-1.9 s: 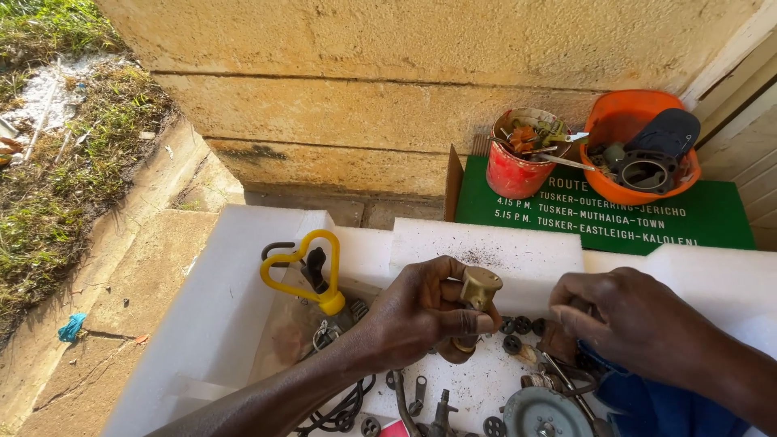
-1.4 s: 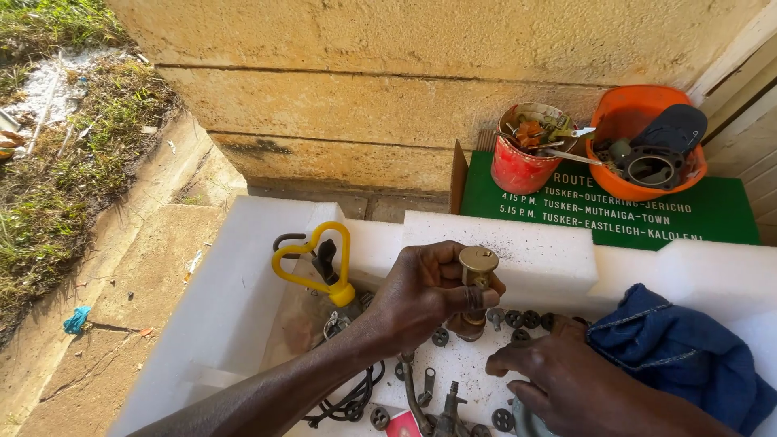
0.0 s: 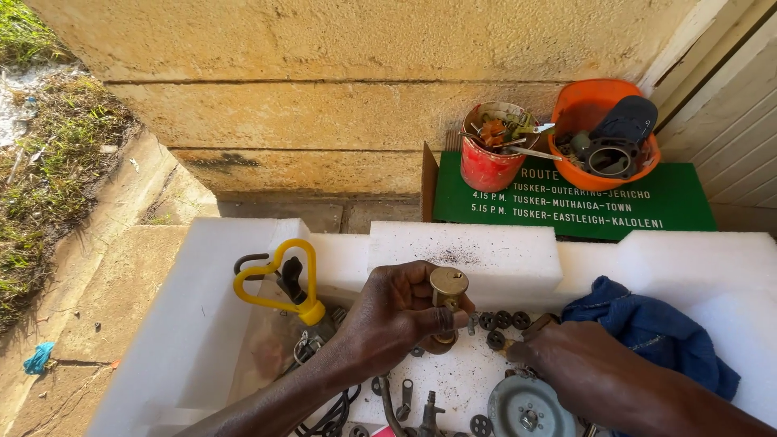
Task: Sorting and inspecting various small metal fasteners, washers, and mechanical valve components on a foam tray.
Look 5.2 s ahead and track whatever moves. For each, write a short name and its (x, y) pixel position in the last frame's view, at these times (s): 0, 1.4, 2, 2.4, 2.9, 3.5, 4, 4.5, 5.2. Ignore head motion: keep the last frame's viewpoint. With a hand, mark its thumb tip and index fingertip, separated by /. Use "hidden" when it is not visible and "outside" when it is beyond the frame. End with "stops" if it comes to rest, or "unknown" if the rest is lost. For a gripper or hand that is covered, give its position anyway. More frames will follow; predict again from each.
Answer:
thin metal rod tool: hidden hidden (544, 387) (521, 387) (522, 399) (524, 391) (514, 400) (543, 314) (528, 276)
short rusty rebar piece: hidden hidden (512, 345) (484, 364) stops
grey metal disc with curved bracket: (532, 414) (530, 428) (540, 431) (536, 428) (529, 408) stops
left hand: (469, 316)/(465, 300) (473, 321)/(471, 306) (472, 318)/(469, 304) (473, 317)/(470, 305) (475, 323)/(471, 305) (475, 312)/(472, 299) (467, 320)/(458, 306) (482, 334)/(472, 317) (470, 338)/(466, 314)
right hand: (554, 372)/(502, 358) (541, 378)/(534, 383) (524, 327)/(509, 320) (565, 383)/(553, 366) (543, 386)/(540, 369) (536, 407)/(546, 373) (531, 390)/(522, 368) (558, 326)/(551, 323) (553, 299)/(534, 288)

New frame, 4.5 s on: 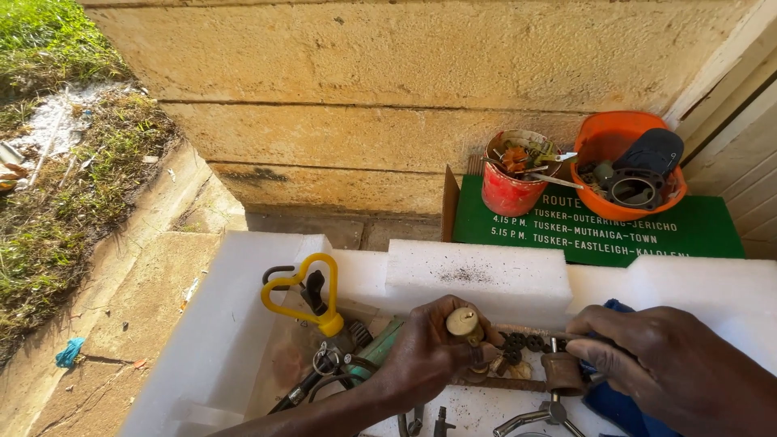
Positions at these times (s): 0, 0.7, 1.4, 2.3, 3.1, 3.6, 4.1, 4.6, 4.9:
brass valve with threaded pipe: (466, 333) (468, 333) (470, 332) (472, 337) (476, 341) (479, 342) (474, 347) stops
thin metal rod tool: (559, 335) (546, 296) (524, 321) (520, 327) (526, 336) (519, 348) (553, 316) (543, 296) (550, 334)
left hand: (498, 351)/(489, 334) (487, 354)/(483, 331) (489, 358)/(495, 341) (495, 355)/(491, 345) (501, 366)/(487, 352) (506, 365)/(498, 363) (496, 374)/(502, 365) (497, 374)/(506, 368) (493, 374)/(507, 376)
right hand: (574, 349)/(567, 347) (569, 321)/(551, 310) (539, 354)/(536, 332) (551, 364)/(536, 329) (549, 365)/(539, 344) (565, 377)/(539, 345) (565, 347)/(548, 322) (576, 320)/(559, 321) (581, 329)/(567, 325)

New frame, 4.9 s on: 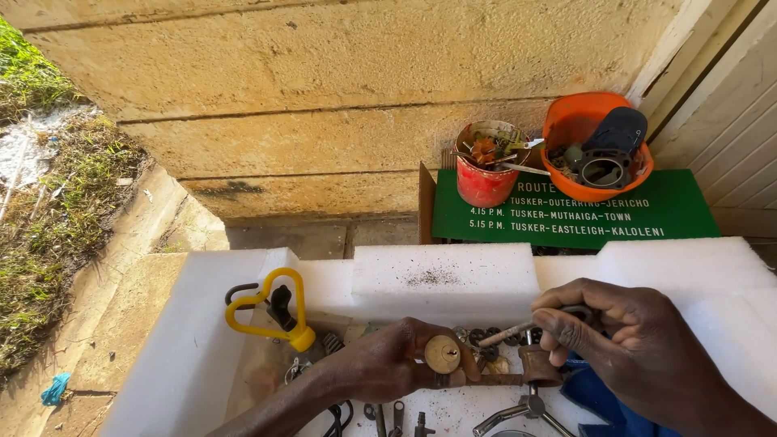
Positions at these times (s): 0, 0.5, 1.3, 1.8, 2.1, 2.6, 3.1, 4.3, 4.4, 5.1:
brass valve with threaded pipe: (442, 356) (447, 358) (452, 359) (453, 359) (457, 362) (455, 360) (454, 357) (454, 366) (454, 364) (456, 309)
thin metal rod tool: (520, 328) (519, 324) (514, 333) (520, 338) (509, 320) (508, 319) (505, 320) (493, 331) (497, 332) (507, 409)
left hand: (462, 375)/(477, 375) (469, 390)/(476, 368) (479, 387)/(469, 377) (478, 386)/(469, 379) (480, 390)/(455, 381) (477, 390)/(460, 381) (476, 387)/(459, 381) (451, 305)/(466, 356) (443, 297)/(467, 348) (399, 256)/(447, 273)
right hand: (549, 319)/(536, 317) (561, 314)/(545, 313) (563, 322)/(535, 316) (580, 297)/(545, 298) (570, 298)/(549, 301) (570, 298)/(546, 301) (555, 303)/(545, 306) (537, 326)/(516, 325) (537, 324)/(517, 326) (475, 367)/(480, 363)

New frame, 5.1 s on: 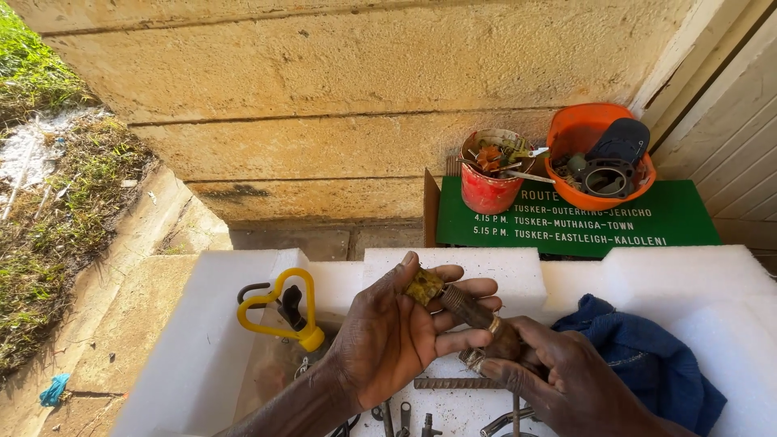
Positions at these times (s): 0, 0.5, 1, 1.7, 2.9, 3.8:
brass valve with threaded pipe: (467, 310) (491, 313) (494, 328) (493, 325) (503, 322) (504, 330)
thin metal rod tool: (516, 410) hidden hidden (563, 411) (579, 402) hidden
left hand: (413, 257)/(460, 273) (426, 269)/(460, 318) (449, 315)/(470, 297) (456, 328)/(477, 286) (455, 309)/(465, 283) (460, 331)/(456, 312)
right hand: (484, 368)/(489, 364) (527, 337)/(511, 360) (522, 360)/(516, 342) (535, 330)/(509, 369) (548, 315)/(529, 336) (544, 332)/(551, 375)

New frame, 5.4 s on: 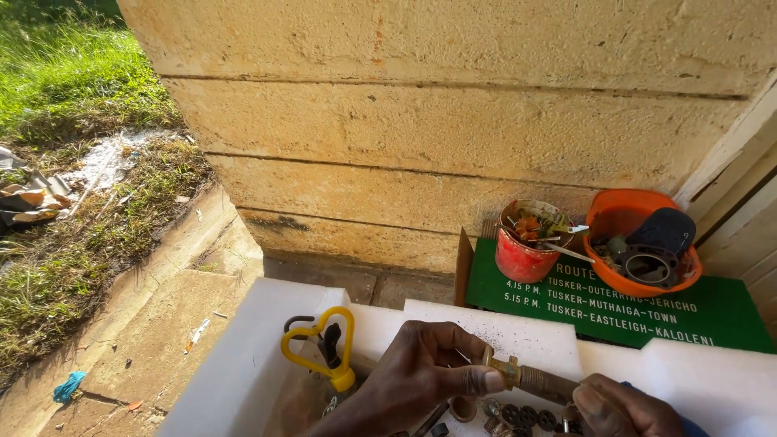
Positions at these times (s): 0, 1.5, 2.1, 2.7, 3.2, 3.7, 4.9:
brass valve with threaded pipe: (541, 384) (536, 369) (529, 368) (524, 368) (525, 376) (523, 385) (522, 389)
left hand: (504, 378)/(486, 367) (494, 360)/(488, 369) (494, 365)/(480, 370) (484, 371)/(488, 366) (484, 379)/(482, 378) (480, 379)/(477, 389) (476, 390)/(486, 364)
right hand: (577, 389)/(559, 408) (568, 375)/(564, 371) (569, 367)/(561, 380) (558, 365)/(557, 404) (558, 377)/(542, 387) (551, 402)/(550, 405) (552, 404)/(550, 413)

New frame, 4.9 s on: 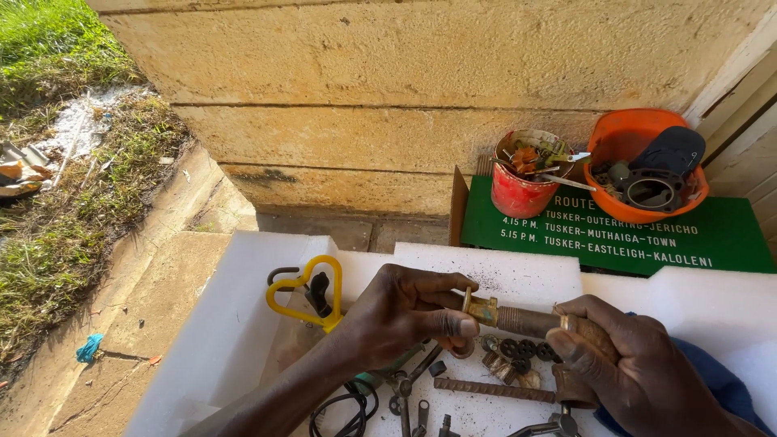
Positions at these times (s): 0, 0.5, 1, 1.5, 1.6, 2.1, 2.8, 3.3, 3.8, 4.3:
left hand: (475, 327)/(486, 300) (476, 315)/(483, 333) (481, 323)/(480, 330) (484, 333)/(482, 301) (484, 326)/(485, 326) (483, 332)/(485, 290) (489, 331)/(484, 297) (491, 328)/(486, 309) (486, 334)/(488, 307) (483, 334)/(483, 308)
right hand: (556, 334)/(552, 343) (557, 350)/(558, 322) (560, 333)/(556, 342) (565, 318)/(557, 353) (565, 326)/(559, 349) (562, 320)/(549, 341) (569, 314)/(549, 333) (569, 320)/(557, 343) (568, 323)/(566, 350) (567, 332)/(563, 343)

